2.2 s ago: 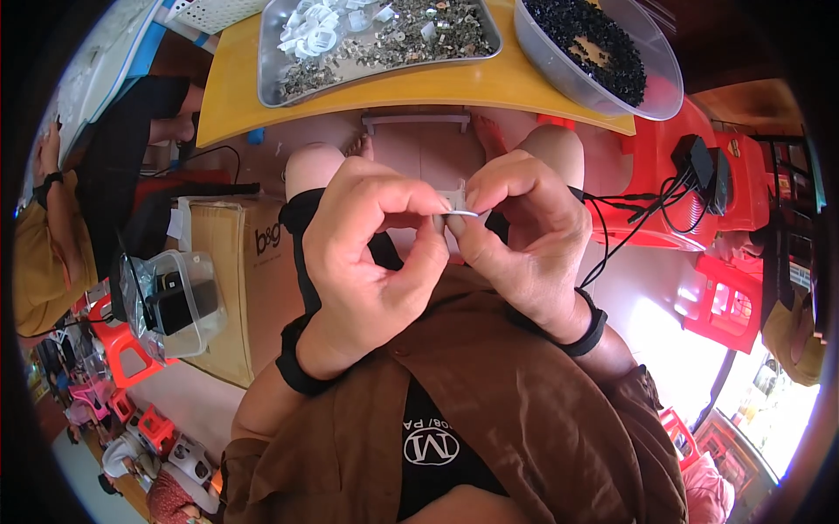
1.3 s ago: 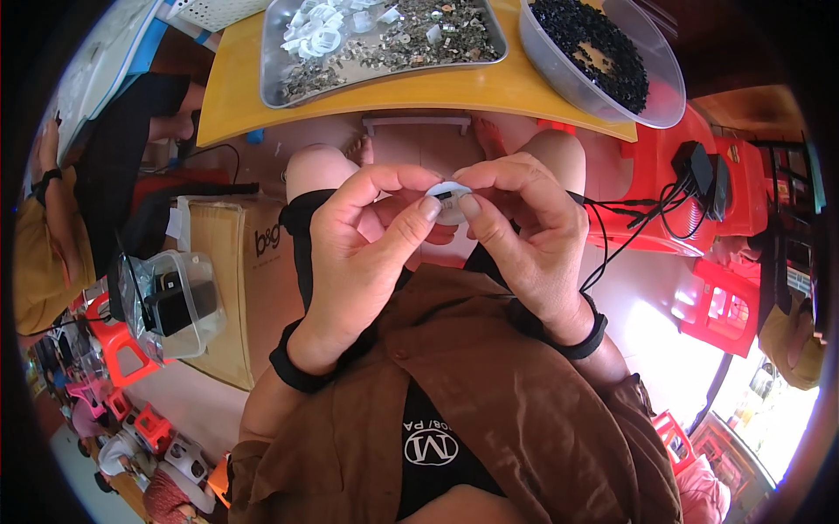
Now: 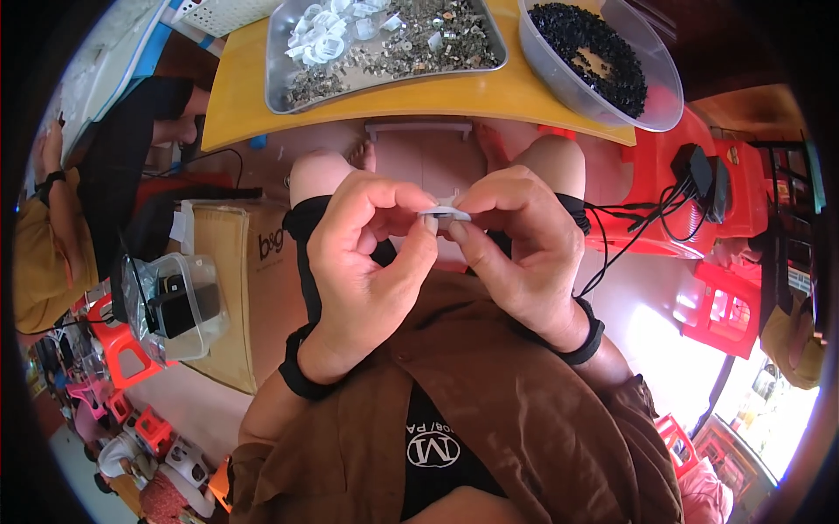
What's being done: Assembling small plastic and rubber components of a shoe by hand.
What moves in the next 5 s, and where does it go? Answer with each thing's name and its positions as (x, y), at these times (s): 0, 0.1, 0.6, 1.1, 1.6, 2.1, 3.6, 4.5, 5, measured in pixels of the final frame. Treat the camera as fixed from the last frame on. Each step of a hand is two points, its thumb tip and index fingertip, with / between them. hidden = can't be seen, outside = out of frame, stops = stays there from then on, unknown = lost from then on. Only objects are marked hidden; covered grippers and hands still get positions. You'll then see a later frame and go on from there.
white round plastic cap: (444, 212) (453, 207) (447, 206) (446, 213) (445, 211) (450, 204) (448, 204) (432, 231) (499, 200)
left hand: (427, 223)/(423, 201) (438, 225)/(434, 188) (433, 214)/(435, 190) (435, 216)/(440, 195) (427, 206)/(434, 194) (438, 221)/(427, 196) (383, 186)/(396, 169) (420, 218)/(420, 203) (418, 225)/(422, 212)
right hand: (456, 226)/(465, 205) (460, 216)/(473, 189) (462, 220)/(465, 190) (458, 220)/(460, 195) (462, 208)/(457, 192) (471, 200)/(466, 183) (445, 235)/(453, 173) (426, 247)/(415, 204) (512, 218)/(496, 174)

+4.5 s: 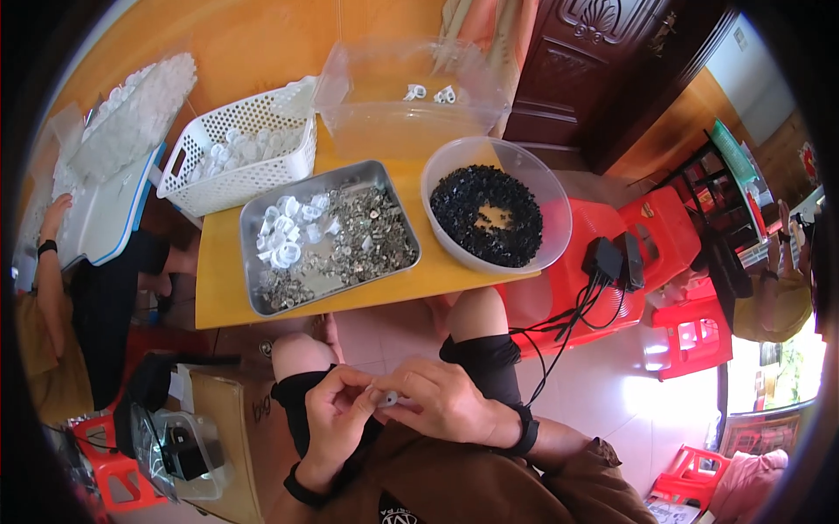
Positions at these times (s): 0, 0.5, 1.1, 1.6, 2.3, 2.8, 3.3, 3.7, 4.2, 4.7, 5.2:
white round plastic cap: (388, 398) (431, 367) hidden hidden hidden hidden hidden hidden hidden hidden hidden
white round plastic cap: (333, 227) (333, 227) (333, 227) (330, 228) (344, 275) (377, 384) (393, 395) (394, 403) (381, 407) (370, 381) (350, 391)
left hand: (379, 391)/(376, 379) (378, 394)/(380, 384) (384, 404)/(383, 394) (374, 404)/(375, 390) (353, 394)/(356, 383) (361, 395)/(371, 366) (382, 409)/(384, 376) (387, 419)/(388, 383) (370, 417)/(375, 395) (358, 388)/(366, 371) (336, 399)/(345, 383)
right hand: (386, 409)/(372, 385) (443, 376)/(425, 349) (425, 211)/(407, 184) (348, 227)/(338, 221) (358, 270)/(355, 263) (407, 397)/(389, 395) (396, 403)/(392, 373) (387, 410)/(395, 384) (388, 425)/(385, 386) (455, 267)/(447, 247) (357, 240)/(342, 242)

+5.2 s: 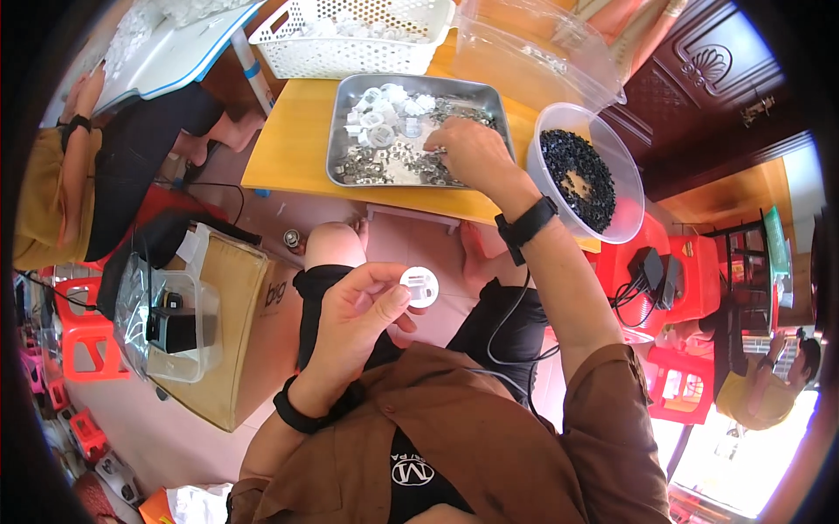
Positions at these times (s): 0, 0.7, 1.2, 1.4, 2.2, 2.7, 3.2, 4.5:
white round plastic cap: (418, 286) (400, 267) (434, 272) hidden hidden hidden (466, 304) (454, 305)
small metal clip: hidden (447, 163) (475, 275) (478, 285) (455, 302) (467, 307) (481, 311) (459, 311)
left hand: (401, 289)/(412, 276) (394, 271)/(390, 237) (426, 272)/(436, 249) (459, 287)/(460, 272) (448, 301)/(447, 294) (440, 293)/(446, 291) (456, 316)/(462, 269) (442, 316)/(463, 288)
right hand: (450, 150)/(433, 147) (451, 170)/(449, 159) (481, 277)/(494, 279) (487, 288)/(498, 294) (485, 299)/(484, 278) (478, 306)/(478, 290) (494, 304)/(504, 296) (482, 327)/(488, 306)

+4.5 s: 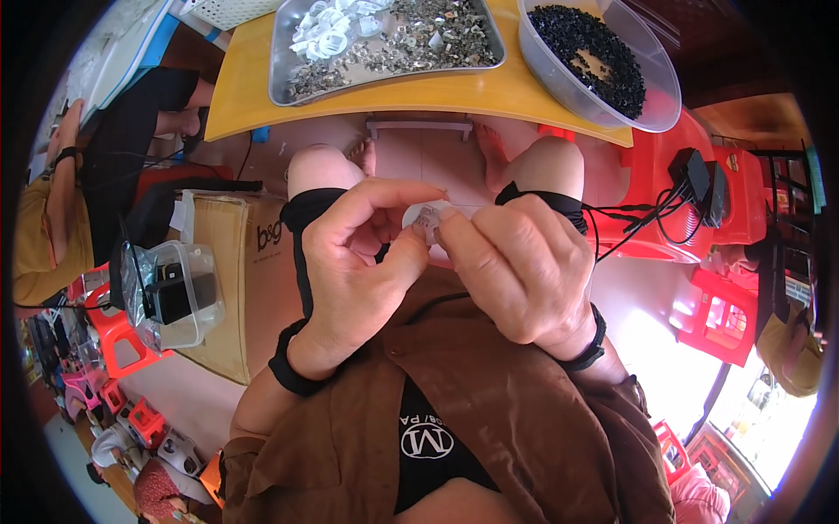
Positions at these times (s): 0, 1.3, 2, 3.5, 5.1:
white round plastic cap: (426, 219) (436, 199) (410, 223) (416, 210) (435, 201)
small metal clip: (429, 225) (433, 199) hidden (416, 211) hidden
left hand: (413, 234)/(433, 195) (406, 207)/(431, 166) (412, 218)/(414, 199) (413, 235)/(405, 172) (433, 226)/(444, 215)
right hand: (468, 245)/(464, 215) (468, 224)/(473, 199) (642, 100)/(645, 86) (594, 58)/(588, 49) (455, 240)/(458, 213)

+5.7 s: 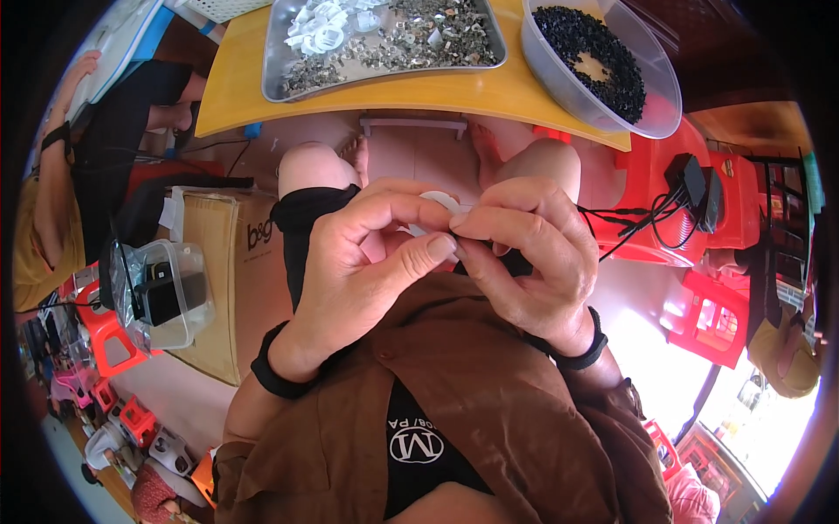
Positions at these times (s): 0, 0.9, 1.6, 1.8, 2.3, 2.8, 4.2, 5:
white round plastic cap: (437, 210) (442, 211) (447, 230) (450, 231) (447, 237) (445, 215) (458, 233) (456, 220)
small black rubber insert: (448, 236) (453, 237) (459, 223) (457, 221) (451, 221) (447, 206) hidden hidden
left hand: (442, 233)/(452, 220) (440, 234)/(455, 221) (446, 257)/(440, 200) (448, 255)/(441, 204) (450, 255)/(444, 208) (450, 240)/(442, 197) (437, 236)/(436, 221) (445, 233)/(441, 210)
right hand: (459, 237)/(461, 216) (462, 239)/(471, 232) (470, 233)/(477, 219) (468, 232)/(475, 213) (470, 231)/(472, 216) (456, 214)/(470, 188) (460, 232)/(474, 221) (458, 226)/(472, 204)

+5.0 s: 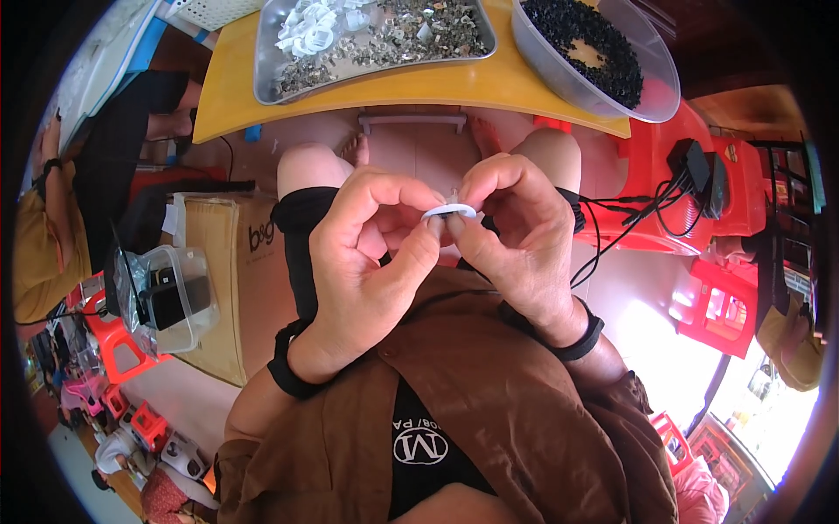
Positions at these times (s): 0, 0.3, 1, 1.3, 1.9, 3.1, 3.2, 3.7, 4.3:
white round plastic cap: (450, 211) (452, 211) (433, 197) (439, 199) (435, 197) (441, 200) (445, 202) (445, 195) (436, 198)
small black rubber insert: hidden (445, 216) hidden hidden (432, 193) (437, 207) (439, 207) (440, 201) (433, 194)
left hand: (439, 224)/(433, 201) (431, 222)/(436, 203) (427, 220)/(425, 180) (424, 226)/(429, 187) (425, 215)/(422, 176) (429, 220)/(427, 192) (432, 221)/(431, 193) (431, 213)/(433, 185) (415, 201)/(422, 183)
right hand: (452, 217)/(466, 194) (451, 216)/(467, 199) (449, 208)/(454, 175) (455, 202)/(461, 173) (450, 205)/(454, 172) (446, 203)/(463, 184) (448, 203)/(465, 184) (447, 201)/(459, 178) (441, 204)/(451, 176)

